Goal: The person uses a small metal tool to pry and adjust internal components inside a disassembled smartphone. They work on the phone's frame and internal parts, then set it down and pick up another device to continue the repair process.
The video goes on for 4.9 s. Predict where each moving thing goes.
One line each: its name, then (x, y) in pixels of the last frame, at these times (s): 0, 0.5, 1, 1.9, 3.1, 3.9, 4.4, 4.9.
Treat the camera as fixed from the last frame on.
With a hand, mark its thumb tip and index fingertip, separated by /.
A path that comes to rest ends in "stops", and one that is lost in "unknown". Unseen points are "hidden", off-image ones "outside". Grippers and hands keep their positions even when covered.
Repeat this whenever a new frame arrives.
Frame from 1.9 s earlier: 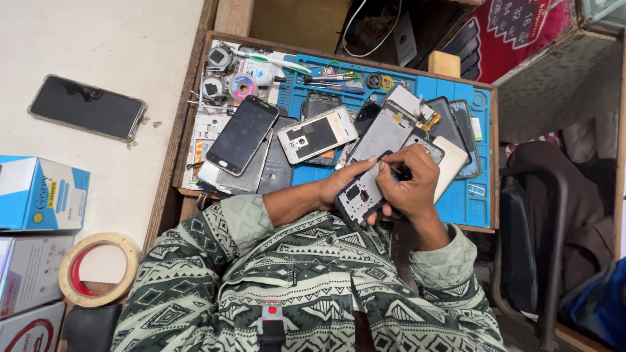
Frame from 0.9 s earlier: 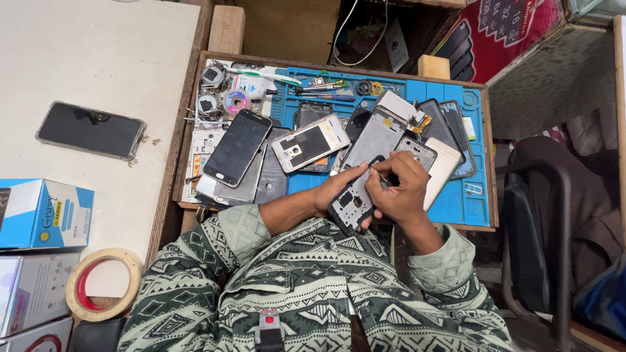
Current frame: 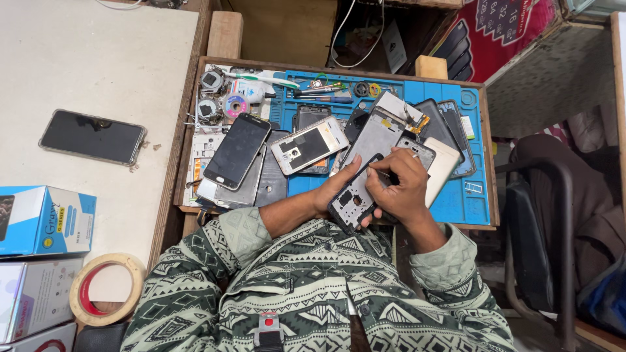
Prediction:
left hand: (355, 155)/(383, 194) (354, 157)/(384, 198) (352, 153)/(376, 191) (345, 157)/(374, 192) (359, 167)/(383, 201) (361, 169)/(379, 209) stops
right hand: (369, 171)/(375, 168) (369, 171)/(375, 166) (361, 174)/(367, 166) (369, 179)/(370, 174) (367, 173)/(374, 172) (363, 179)/(368, 178) (370, 170)/(375, 170) (363, 179)/(367, 179)

